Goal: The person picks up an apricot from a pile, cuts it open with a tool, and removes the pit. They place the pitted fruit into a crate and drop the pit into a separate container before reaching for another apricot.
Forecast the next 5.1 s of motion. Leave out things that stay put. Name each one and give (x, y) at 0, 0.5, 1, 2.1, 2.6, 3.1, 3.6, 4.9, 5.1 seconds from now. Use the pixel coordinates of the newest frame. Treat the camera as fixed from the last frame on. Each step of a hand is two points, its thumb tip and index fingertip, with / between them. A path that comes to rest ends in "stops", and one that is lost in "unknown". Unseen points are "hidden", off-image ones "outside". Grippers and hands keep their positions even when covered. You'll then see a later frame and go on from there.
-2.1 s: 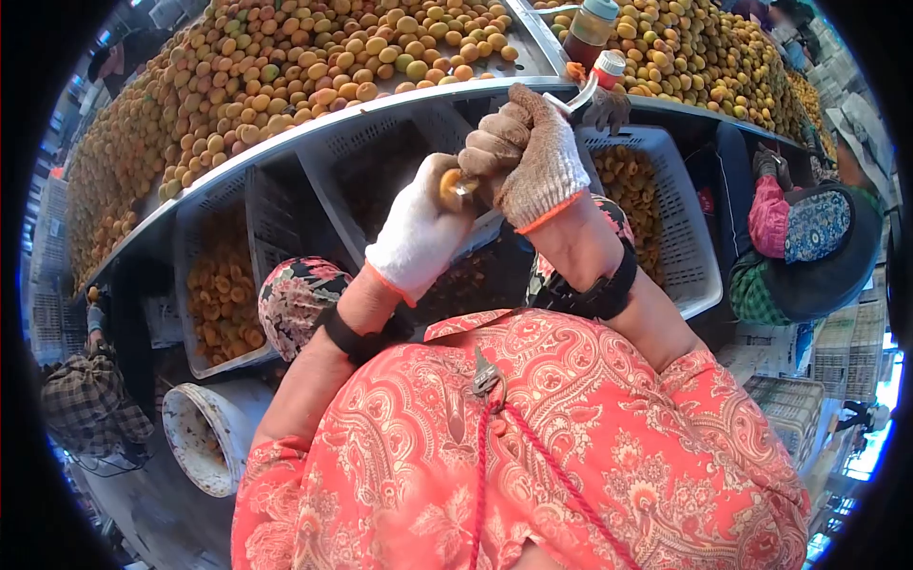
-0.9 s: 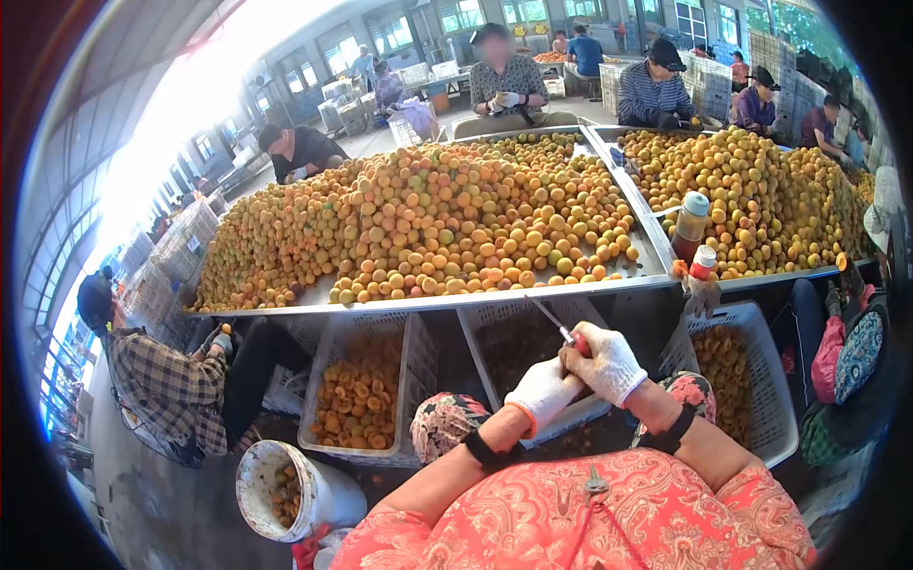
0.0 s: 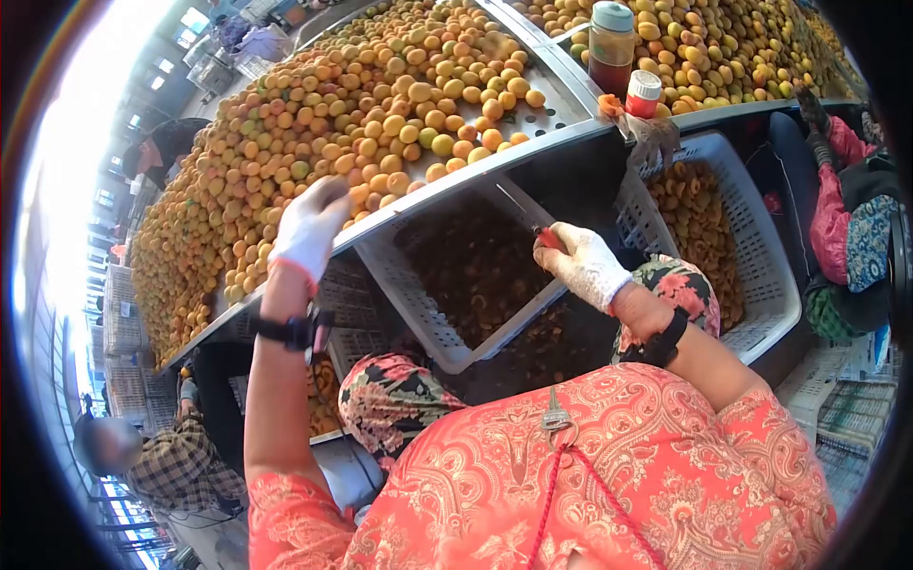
red-handled pitting knife: (538, 229) (554, 223) (511, 271) (490, 310) (485, 293) (491, 296) (501, 286) stops
apricot: hidden hidden (455, 243) (429, 287) (445, 269) (457, 265) (473, 261) (481, 256) (480, 257)
left hand: (346, 204)/(347, 192) (439, 151)/(443, 131) (450, 268)/(451, 204) (444, 304)/(412, 244) (422, 264)/(455, 249) (443, 270)/(465, 245) (432, 262)/(481, 248) (445, 247)/(492, 247) (445, 252)/(479, 241)
right hand: (539, 254)/(547, 251) (554, 241)/(559, 239) (515, 295)/(529, 297) (486, 341)/(502, 330) (489, 320)/(503, 301) (492, 328)/(498, 296) (503, 318)/(509, 292) (502, 311)/(514, 296) (502, 312)/(514, 297)

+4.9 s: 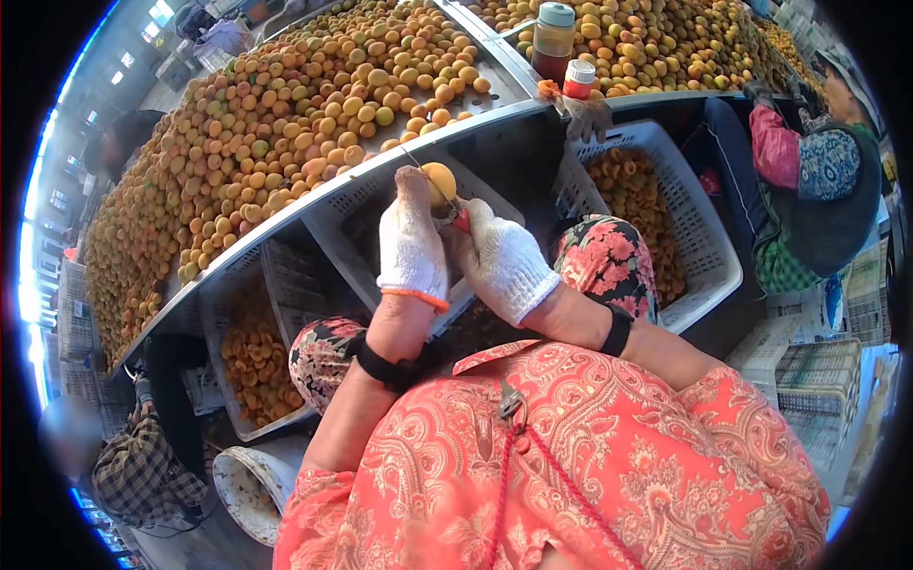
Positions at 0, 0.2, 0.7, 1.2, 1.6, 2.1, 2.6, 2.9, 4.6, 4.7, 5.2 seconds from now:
red-handled pitting knife: (452, 209) (451, 209) (466, 205) (468, 150) (444, 185) (478, 144) (428, 189) (410, 255) (437, 200) (446, 188) (548, 168)
apricot: (435, 184) (434, 184) (401, 192) (404, 204) (406, 215) (410, 230) (429, 257) (392, 220) (416, 268) (407, 271) (399, 268)
left hand: (406, 171)/(444, 180) (406, 174)/(433, 175) (371, 179)/(416, 186) (448, 206)/(453, 172) (423, 197)/(454, 209) (387, 203)/(425, 186) (412, 211)/(437, 217) (382, 208)/(409, 206) (421, 244)/(430, 208) (404, 251)/(423, 213) (405, 268)/(416, 227)
right hand: (454, 232)/(464, 221) (453, 234)/(464, 224) (456, 222)/(471, 214) (447, 173)/(457, 185) (442, 191)/(456, 200) (455, 169)/(463, 182) (433, 216)/(441, 205) (418, 280)/(411, 232) (423, 227)/(426, 232) (426, 213)/(424, 217) (481, 177)/(469, 184)

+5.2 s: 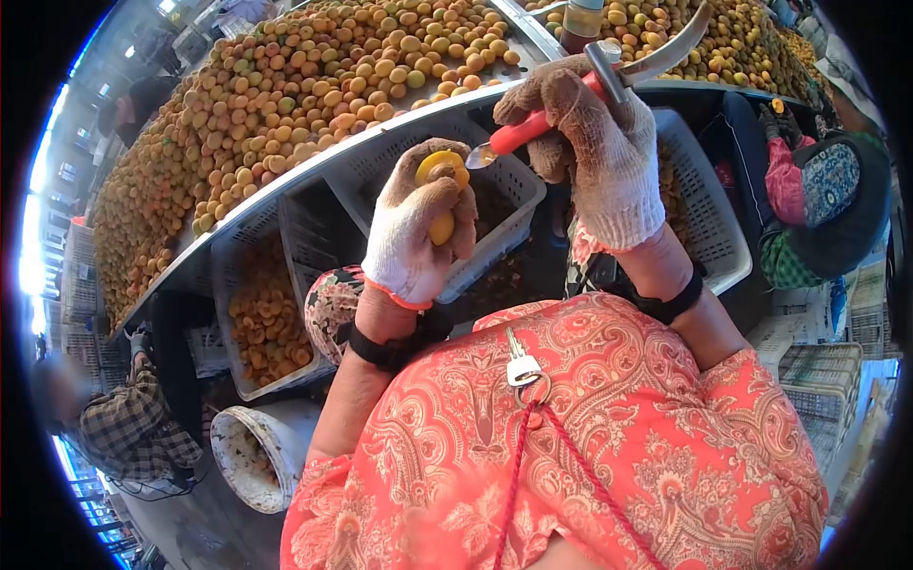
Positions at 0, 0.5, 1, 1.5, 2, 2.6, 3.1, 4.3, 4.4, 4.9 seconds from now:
red-handled pitting knife: (599, 83) (595, 103) (540, 147) (559, 151) (535, 146) (544, 138) (508, 138) (496, 190) (496, 189) (494, 179)
apricot: (442, 188) (458, 200) (454, 159) (249, 253) hidden hidden hidden hidden hidden hidden
apricot: hidden hidden hidden hidden hidden (446, 58) (479, 147) (448, 159) (451, 155) (455, 141)
left hand: (451, 186)/(460, 153) (467, 193)/(476, 170) (470, 163)/(466, 149) (258, 248)/(251, 246) (359, 98)/(360, 84) (448, 66)/(454, 56) (494, 162)/(491, 129) (467, 179)/(450, 147) (471, 174)/(453, 143) (469, 152)/(457, 129)
right hand: (545, 82)/(530, 94) (531, 101)/(509, 121) (544, 99)/(554, 140) (525, 157)/(530, 154) (517, 154)/(515, 155) (527, 144)/(523, 152) (496, 161)/(502, 157) (488, 207)/(500, 213) (487, 206)/(499, 213) (487, 195)/(500, 201)

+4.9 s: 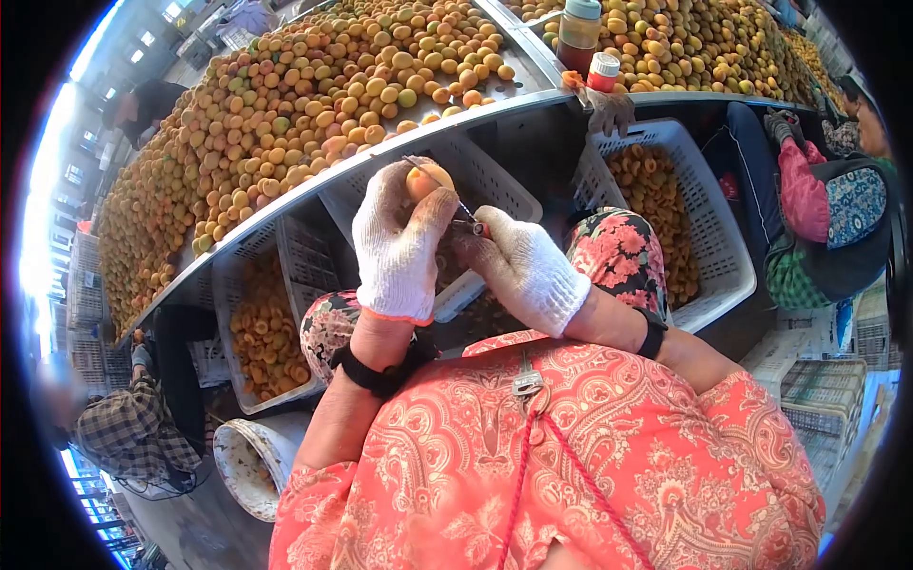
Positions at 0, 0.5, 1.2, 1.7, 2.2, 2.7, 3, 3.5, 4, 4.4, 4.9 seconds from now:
red-handled pitting knife: (471, 222) (471, 211) (478, 208) (475, 201) (501, 168) (468, 164) (443, 165) (451, 158) (467, 175) (534, 200) (531, 249)
apricot: (428, 184) (446, 183) (453, 184) (455, 178) (424, 184) (448, 179) (442, 189) (433, 205) hidden hidden hidden
left hand: (442, 196)/(431, 170) (418, 169)/(457, 179) (441, 172)/(453, 172) (452, 178)/(466, 187) (411, 172)/(439, 184) (460, 219)/(453, 171) (420, 210)/(421, 160) (432, 205)/(444, 201) (434, 234)/(452, 240) (463, 210)/(522, 234) (502, 227)/(559, 238)
right hand: (461, 242)/(478, 245) (463, 231)/(475, 224) (469, 228)/(476, 227) (476, 223)/(478, 216) (477, 190)/(489, 186) (447, 186)/(465, 202) (413, 183)/(411, 183) (427, 176)/(451, 194) (433, 194)/(455, 221) (510, 224)/(530, 245) (522, 281)/(549, 253)

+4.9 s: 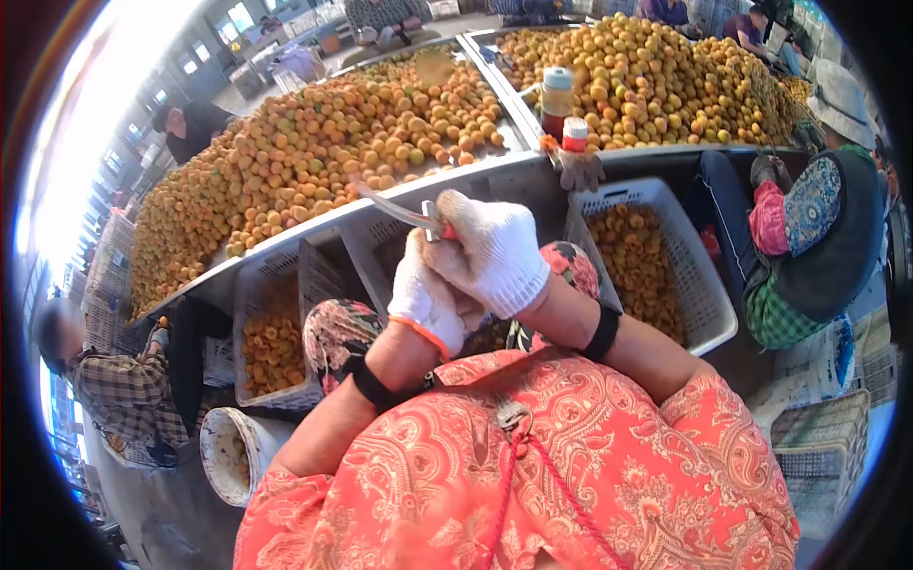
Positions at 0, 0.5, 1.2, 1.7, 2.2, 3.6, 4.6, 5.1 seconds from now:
red-handled pitting knife: (432, 224) (414, 236) (597, 157) (562, 203) (526, 244) (559, 225) (577, 203) (553, 230)
apricot: hidden hidden (461, 223) (445, 214) (440, 218) (435, 224) (452, 222) (447, 219)
left hand: (427, 220)/(472, 234) (410, 216)/(454, 223) (460, 209)/(477, 203) (456, 217)/(465, 205) (456, 229)/(460, 214) (447, 229)/(458, 218) (461, 233)/(467, 215) (461, 232)/(460, 218)
right hand: (426, 243)/(445, 228) (417, 267)/(438, 234) (552, 152)/(540, 166) (499, 188)/(503, 193) (469, 229)/(472, 223) (481, 218)/(479, 224) (512, 177)/(507, 190) (482, 211)/(489, 212)

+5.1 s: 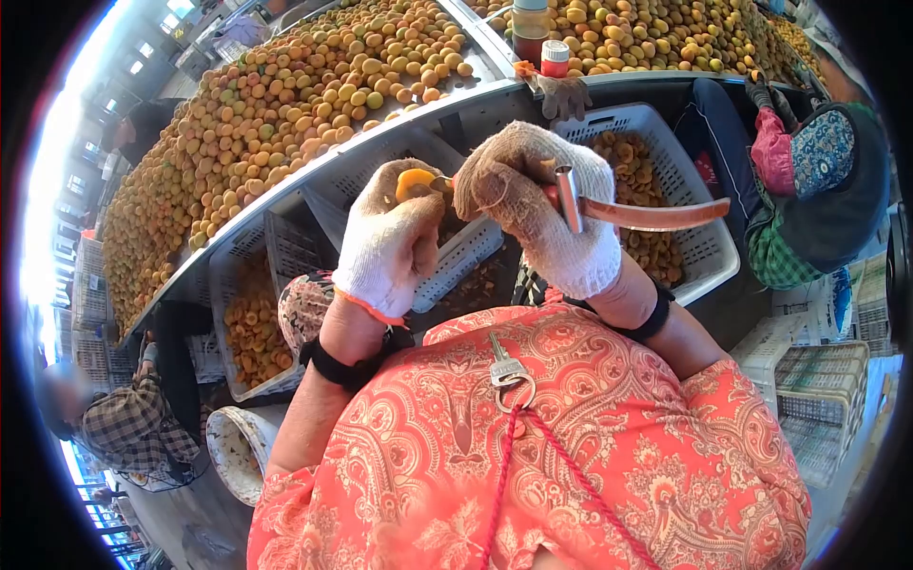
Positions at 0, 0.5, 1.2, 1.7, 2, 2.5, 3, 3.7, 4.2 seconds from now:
red-handled pitting knife: (568, 201) (579, 187) (583, 123) (550, 127) (541, 130) (496, 123) (390, 159) (431, 160) (478, 154)
apricot: (417, 184) (423, 197) (448, 194) (472, 191) (484, 196) (414, 192) (357, 204) hidden hidden
left hand: (437, 199)/(434, 179) (446, 214)/(442, 188) (472, 207)/(471, 195) (496, 220)/(499, 191) (494, 216)/(475, 194) (424, 198)/(434, 191) (367, 218)/(362, 203) (201, 237)/(200, 227) (407, 95)/(412, 86)
right hand: (465, 181)/(474, 180) (489, 173)/(487, 193) (542, 106)/(532, 151) (539, 82)/(552, 138) (518, 95)/(540, 142) (477, 89)/(489, 127) (371, 183)/(374, 179) (421, 180)/(425, 177) (472, 166)/(473, 171)

